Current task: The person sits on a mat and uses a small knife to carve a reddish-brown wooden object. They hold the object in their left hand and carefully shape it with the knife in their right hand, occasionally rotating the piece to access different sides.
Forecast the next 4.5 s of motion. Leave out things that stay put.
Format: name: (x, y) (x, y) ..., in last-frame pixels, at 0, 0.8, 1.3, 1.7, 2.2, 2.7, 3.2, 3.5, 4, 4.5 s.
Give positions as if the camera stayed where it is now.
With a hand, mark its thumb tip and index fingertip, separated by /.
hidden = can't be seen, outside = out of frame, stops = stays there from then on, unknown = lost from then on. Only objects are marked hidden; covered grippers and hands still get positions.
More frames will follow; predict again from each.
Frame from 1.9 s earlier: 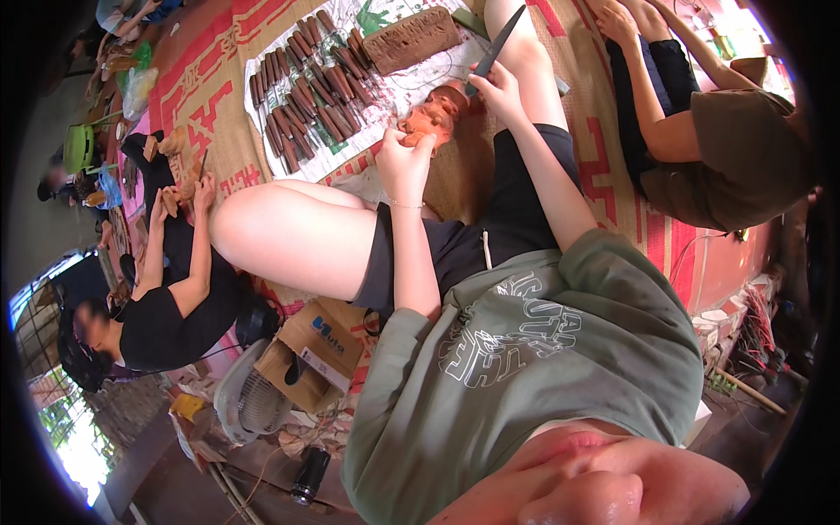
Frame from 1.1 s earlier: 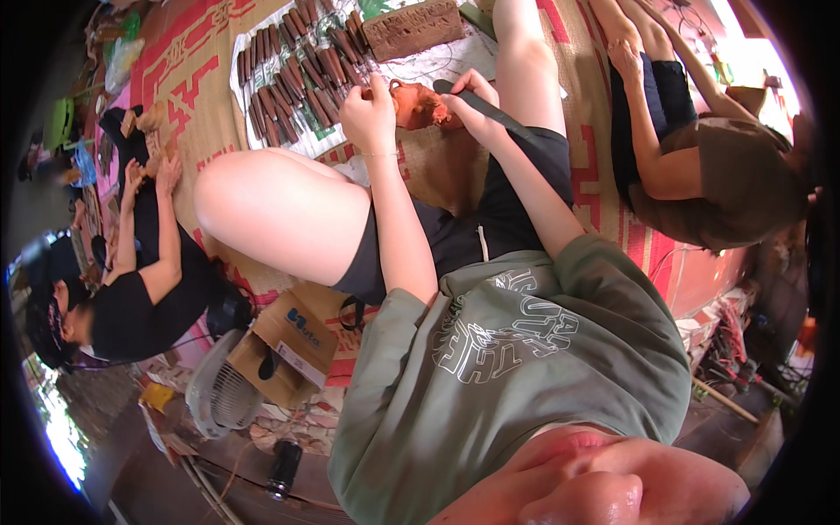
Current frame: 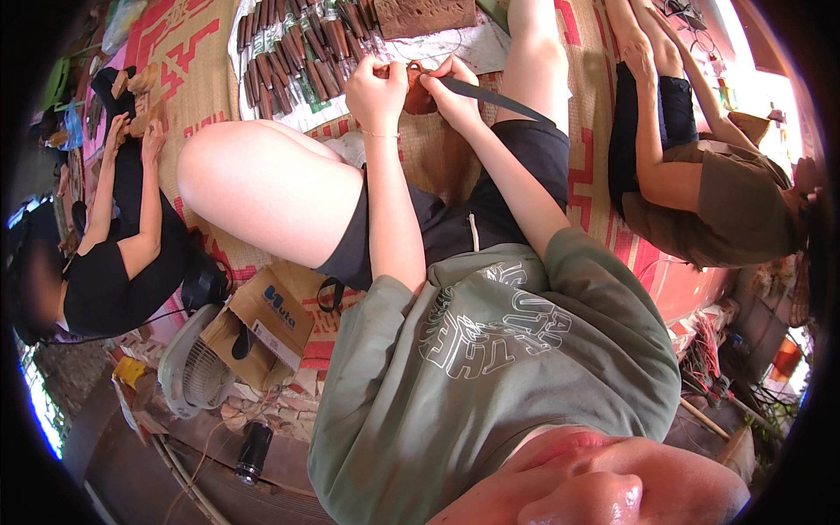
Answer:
long dark carving knife: (496, 100) (505, 95) (509, 92) (498, 92) (510, 85) (508, 91) (508, 92) stops
left hand: (394, 63)/(386, 74) (394, 66)/(388, 74) (396, 66)/(389, 74) (398, 67)/(390, 73) (404, 59)/(395, 67) (404, 60)/(400, 64) (407, 56)/(397, 68) (403, 59)/(399, 63) (401, 64)/(393, 73) (399, 64)/(390, 75)
right hand: (424, 77)/(434, 79) (430, 74)/(443, 79) (433, 75)/(445, 78) (431, 73)/(442, 77) (440, 73)/(451, 73) (438, 71)/(449, 74) (441, 76)/(451, 79) (437, 72)/(450, 77) (433, 77)/(444, 81) (436, 78)/(446, 83)

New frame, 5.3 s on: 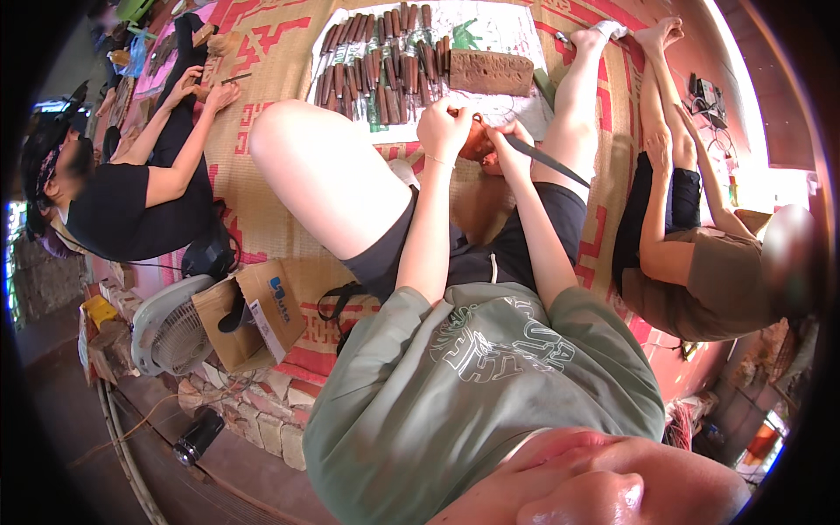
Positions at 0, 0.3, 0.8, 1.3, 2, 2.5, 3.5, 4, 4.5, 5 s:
reddish-brown wooden carving: (478, 142) (478, 142) (477, 140) (478, 140) (479, 140) (481, 144) (478, 140) (486, 143) (504, 153) (500, 152)
long dark carving knife: (545, 159) (547, 161) (545, 152) (546, 157) (543, 156) (540, 161) (538, 158) (554, 164) (563, 161) (562, 151)
left hand: (466, 105)/(456, 111) (468, 106)/(456, 113) (467, 102)/(457, 110) (469, 103)/(459, 112) (470, 106)/(461, 112) (470, 104)/(461, 110) (470, 104)/(463, 108) (471, 103)/(468, 103) (492, 102)/(480, 107) (489, 100)/(479, 108)
right hand: (490, 129)/(497, 135) (490, 131)/(497, 136) (491, 128)/(499, 134) (487, 128)/(495, 133) (490, 131)/(493, 131) (495, 134)/(499, 137) (492, 133)/(499, 137) (503, 138)/(507, 140) (515, 135)/(522, 137) (514, 129)/(520, 132)

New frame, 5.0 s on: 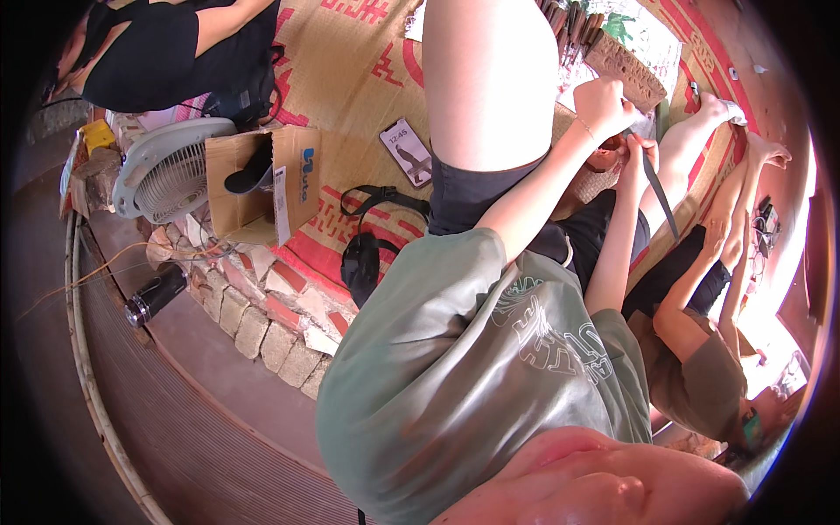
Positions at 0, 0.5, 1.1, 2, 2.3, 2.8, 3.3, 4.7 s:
reddish-brown wooden carving: (608, 152) (607, 151) (600, 129) (598, 128) stops
long dark carving knife: (658, 189) (647, 194) (633, 172) (634, 179) (630, 189) (627, 173) (623, 180) (619, 177)
left hand: (629, 105)/(613, 103) (623, 102)/(614, 101) (615, 96)/(607, 97) (604, 96)/(593, 95) (603, 96)/(592, 95) (609, 95)/(590, 92) (599, 89)/(585, 89) (600, 93)/(586, 95)
right hand: (630, 141)/(633, 148) (621, 148)/(626, 156) (612, 131)/(620, 133) (612, 134)/(614, 138) (609, 138)/(612, 142) (607, 132)/(611, 136) (605, 137)/(608, 140) (601, 135)/(602, 138)

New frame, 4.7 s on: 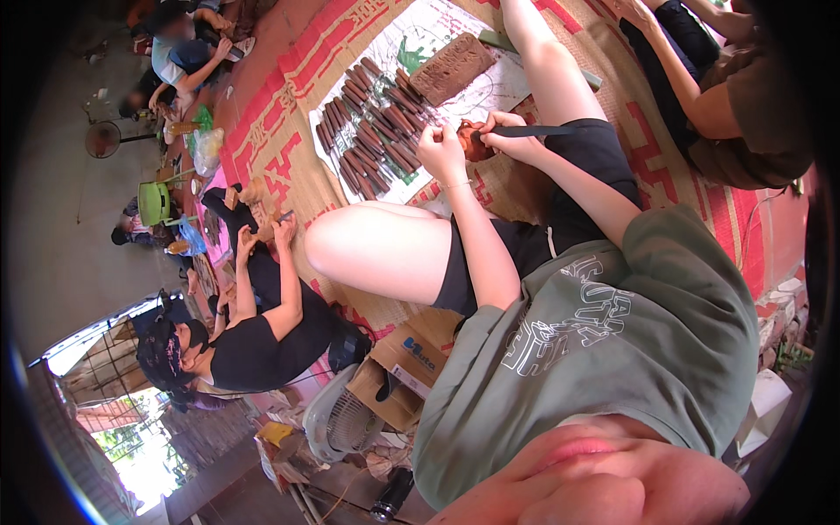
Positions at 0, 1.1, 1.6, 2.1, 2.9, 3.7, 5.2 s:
left hand: (445, 125)/(445, 138) (448, 119)/(445, 135) (444, 123)/(444, 133) (447, 120)/(446, 130) (445, 112)/(444, 122) (453, 110)/(452, 118) (451, 113)/(451, 122)

